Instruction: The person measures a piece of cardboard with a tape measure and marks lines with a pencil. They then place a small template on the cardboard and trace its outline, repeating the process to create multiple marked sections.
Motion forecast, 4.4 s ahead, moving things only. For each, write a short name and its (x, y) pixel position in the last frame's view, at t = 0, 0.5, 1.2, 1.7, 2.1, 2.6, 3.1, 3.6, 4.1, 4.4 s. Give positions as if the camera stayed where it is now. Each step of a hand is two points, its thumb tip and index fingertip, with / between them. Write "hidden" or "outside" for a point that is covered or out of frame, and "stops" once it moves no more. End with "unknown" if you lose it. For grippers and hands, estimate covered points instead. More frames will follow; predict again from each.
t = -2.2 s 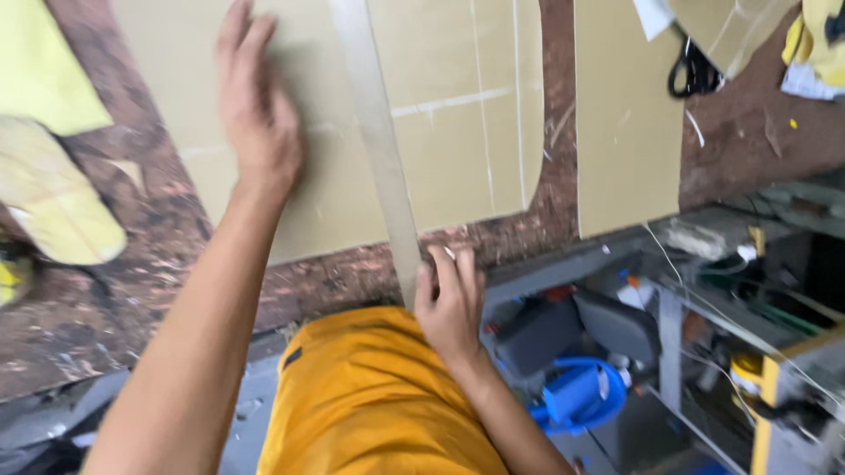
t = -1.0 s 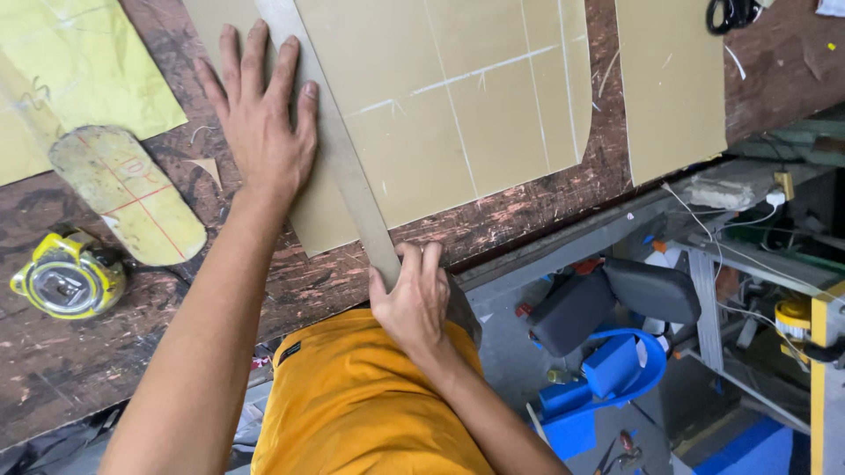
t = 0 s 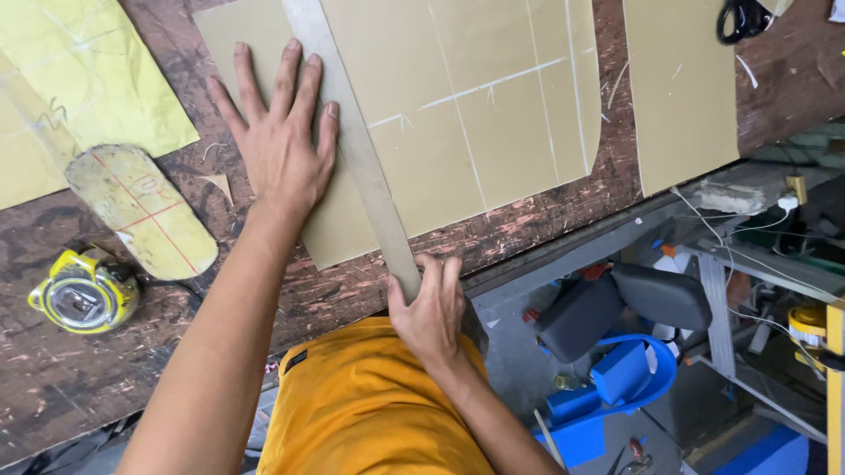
long metal ruler: (353, 139) (361, 138) (360, 139) (360, 143) (360, 141) (365, 148) (368, 155) (355, 161) (323, 160) (422, 141)
short white pencil: hidden hidden (370, 65) outside (370, 102) (415, 223) (425, 276) hidden hidden hidden
left hand: (333, 106)/(313, 55) (340, 103)/(318, 52) (372, 190)/(316, 56) (367, 195)/(320, 62) (364, 194)/(316, 59) (372, 189)/(318, 60) (379, 188)/(320, 47) (353, 194)/(297, 117) (276, 263)/(253, 225) (273, 261)/(263, 224)
right hand: (391, 279)/(419, 257) (394, 276)/(422, 255) (380, 70)/(372, 49) outside (410, 235)/(412, 236) (420, 226)/(416, 214) (433, 277)/(423, 268) (404, 290)/(419, 276) (400, 293)/(414, 284) (486, 261)/(486, 254)

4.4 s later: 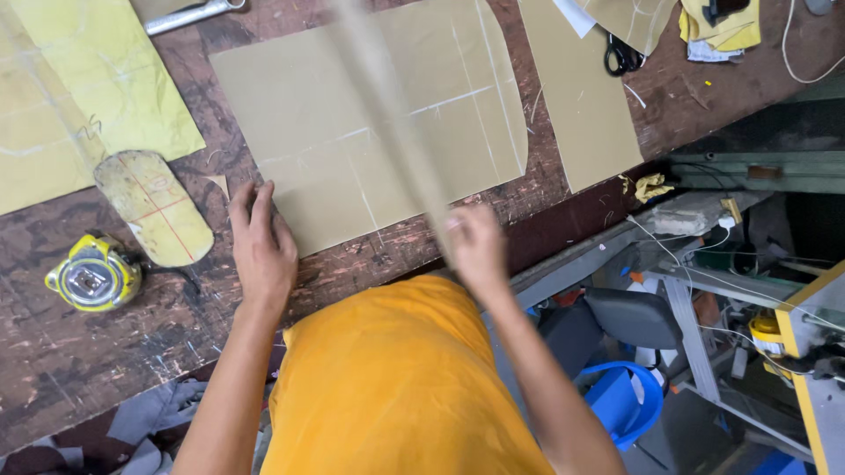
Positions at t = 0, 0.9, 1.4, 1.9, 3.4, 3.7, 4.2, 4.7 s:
long metal ruler: (393, 125) (538, 1) (552, 2) stops
short white pencil: hidden hidden (559, 77) (558, 115) hidden hidden hidden hidden
yellow oval template with red cross lines: (154, 208) (154, 208) (154, 208) (154, 208) (463, 87) (470, 82) (462, 89) (462, 82)
yellow tape measure: (94, 276) (94, 276) (121, 250) (98, 207) (154, 246) hidden hidden hidden
left hand: (275, 219)/(268, 183) (234, 185)/(206, 158) (168, 243)/(126, 249) (155, 209)/(87, 217) (457, 76)/(451, 32) (470, 88)/(461, 41) (481, 108)/(457, 53) (478, 111)/(457, 50)
right hand: (452, 223)/(452, 218) (570, 70)/(573, 67) (560, 87)/(552, 69) (566, 94)/(546, 99) (504, 124)/(515, 90) (515, 111)/(520, 79) (511, 110)/(510, 79) (510, 112)/(511, 80)

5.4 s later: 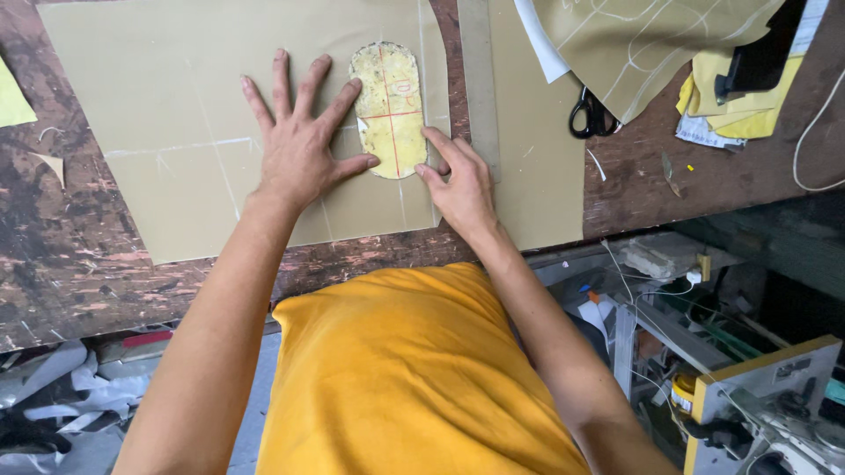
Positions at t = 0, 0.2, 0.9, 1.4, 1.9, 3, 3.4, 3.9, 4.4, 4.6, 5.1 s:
long metal ruler: (478, 63) (478, 63) (478, 63) (478, 63) (478, 63) (472, 43) (393, 81) (381, 55) (377, 78) (372, 80) (369, 103)
yellow oval template with red cross lines: (389, 112) (388, 112) (389, 116) (388, 113) (390, 114) (303, 100) (159, 97) stops
left hand: (375, 167)/(356, 85) (373, 168)/(354, 84) (375, 169)/(358, 75) (377, 171)/(359, 72) (379, 172)/(362, 73) (244, 102)/(239, 59) (261, 82)/(256, 30) (358, 43)/outside (361, 47)/(360, 7) (356, 46)/(356, 4) (347, 52)/(347, 14)
right hand: (418, 169)/(427, 125) (417, 170)/(426, 126) (418, 173)/(426, 128) (419, 173)/(426, 128) (420, 166)/(425, 114) (478, 138)/(491, 126) (416, 214)/(420, 200) (410, 212)/(414, 187) (390, 214)/(410, 176) (372, 237)/(405, 185) (432, 220)/(446, 196)

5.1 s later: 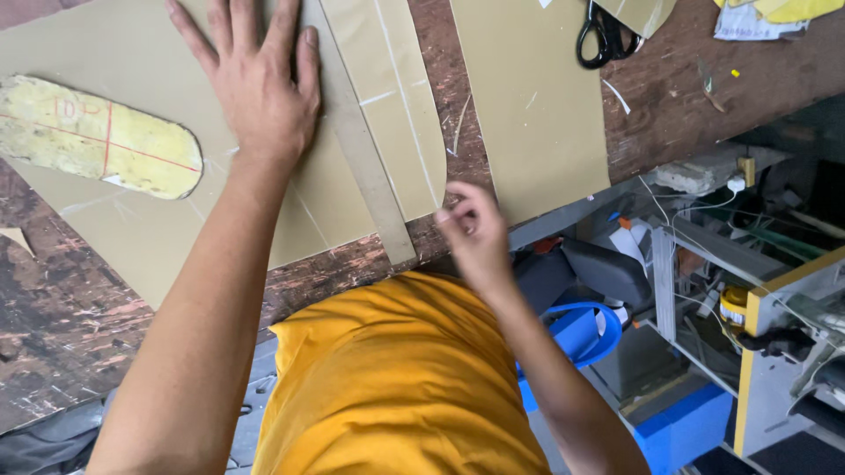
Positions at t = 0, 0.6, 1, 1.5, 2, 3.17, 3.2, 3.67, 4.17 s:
long metal ruler: (341, 99) (353, 93) (343, 79) (335, 60) (330, 50) (341, 80) (341, 83) (349, 95) hidden
short white pencil: hidden (457, 176) (386, 67) (355, 49) outside hidden hidden (382, 115) (407, 243)
left hand: (303, 38)/outside (355, 128)/outside (345, 124)/outside (341, 125)/outside (337, 121)/outside (343, 127)/outside (341, 127)/outside (357, 145)/outside unknown
right hand: (436, 215)/(447, 183) (450, 186)/(437, 176) (379, 73)/(376, 56) (359, 45)/(349, 33) outside (381, 145)/(380, 140) (386, 164)/(385, 160) (386, 123)/(381, 111) (411, 240)/(408, 239)

